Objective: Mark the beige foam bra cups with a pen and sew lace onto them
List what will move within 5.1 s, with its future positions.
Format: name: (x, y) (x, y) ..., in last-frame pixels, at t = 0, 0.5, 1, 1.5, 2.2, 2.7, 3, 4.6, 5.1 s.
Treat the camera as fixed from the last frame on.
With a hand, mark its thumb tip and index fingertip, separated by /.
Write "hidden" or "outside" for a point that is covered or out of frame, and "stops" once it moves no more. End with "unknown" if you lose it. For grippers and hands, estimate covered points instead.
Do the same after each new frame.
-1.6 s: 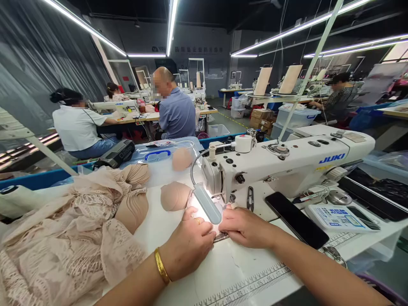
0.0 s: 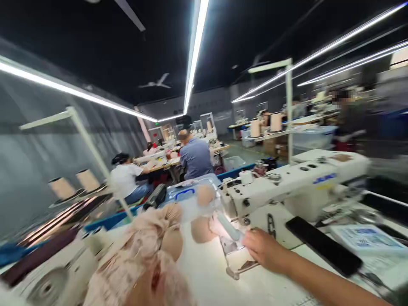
beige lace piece: hidden outside outside outside outside (243, 303) (245, 301) (224, 252) (227, 249)
beige foam bra cup: hidden hidden hidden hidden (177, 241) (212, 266) (223, 279) (231, 255) (234, 252)
right hand: (251, 245)/(249, 251) (220, 301)/(219, 285) (234, 304)/(238, 297) (233, 276)/(237, 285) (228, 253)/(235, 260) unknown

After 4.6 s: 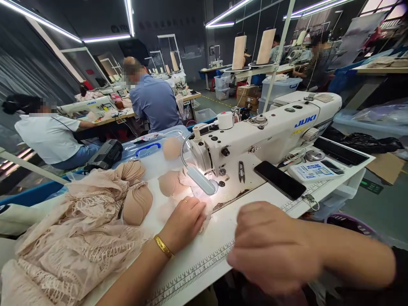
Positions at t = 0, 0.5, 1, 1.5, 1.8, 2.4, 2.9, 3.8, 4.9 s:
beige lace piece: (191, 208) (195, 204) (195, 203) (194, 199) (203, 197) (206, 198) (202, 196) (213, 266) (239, 249)
beige foam bra cup: (199, 209) (201, 205) (202, 204) (203, 199) (207, 198) (209, 199) (202, 196) (216, 265) (237, 251)
left hand: (203, 213)/(206, 211) (203, 212)/(208, 207) (205, 211)/(211, 203) (204, 207)/(209, 204) (205, 201)/(206, 204) (203, 196)/(204, 200) (191, 196)/(201, 194) (186, 243)/(198, 235) (226, 293)/(220, 277)
right hand: (246, 281)/(233, 280) (220, 205)/(215, 209) (222, 205)/(215, 210) (219, 198)/(218, 204) (219, 194)/(223, 199) (222, 194)/(222, 199) (217, 195)/(214, 200) (222, 254)/(218, 212) (226, 236)/(210, 226)

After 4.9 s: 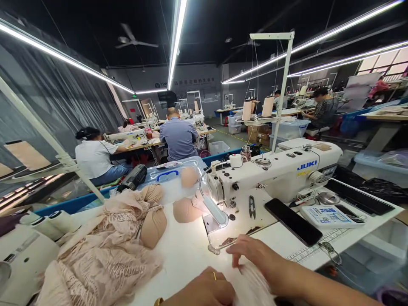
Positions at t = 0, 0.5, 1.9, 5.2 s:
beige lace piece: (251, 286) (233, 272) (229, 250) hidden
beige foam bra cup: (249, 288) (233, 250) (224, 236) hidden
left hand: outside (220, 263)/(220, 266) (208, 242)/(214, 249) unknown
right hand: (238, 271)/(223, 255) (232, 228)/(229, 235) (237, 224)/(231, 232) unknown

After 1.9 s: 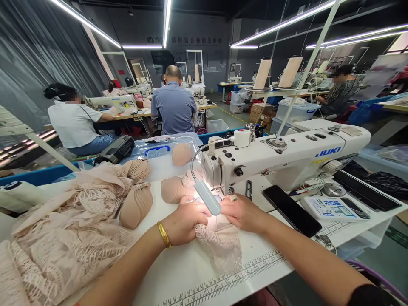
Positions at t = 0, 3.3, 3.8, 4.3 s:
beige lace piece: (217, 236) hidden hidden (219, 210)
beige foam bra cup: (214, 222) hidden hidden (219, 210)

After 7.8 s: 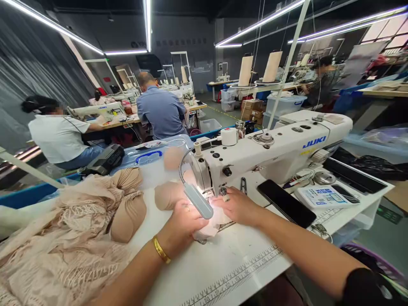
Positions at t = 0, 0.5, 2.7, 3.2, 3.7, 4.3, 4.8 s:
beige lace piece: (209, 224) (213, 218) hidden (212, 215) (213, 216) (211, 209) (209, 223)
beige foam bra cup: (209, 224) (213, 219) hidden (212, 217) (213, 217) (211, 209) (209, 223)

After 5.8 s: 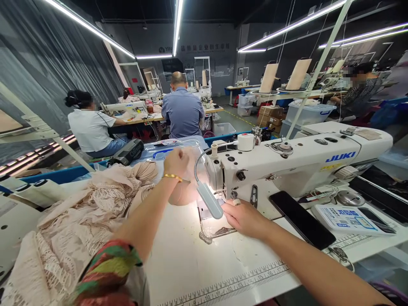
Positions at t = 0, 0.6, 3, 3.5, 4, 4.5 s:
black thread snips: (254, 196) (254, 196) (254, 196) (254, 196) (249, 198) (214, 240)
beige lace piece: (188, 166) (192, 210) hidden hidden hidden hidden
beige foam bra cup: (188, 166) (192, 210) hidden hidden hidden hidden
left hand: (184, 155)/(183, 160) (204, 226)/(203, 229) (68, 210)/(72, 214) outside/(213, 305) unknown

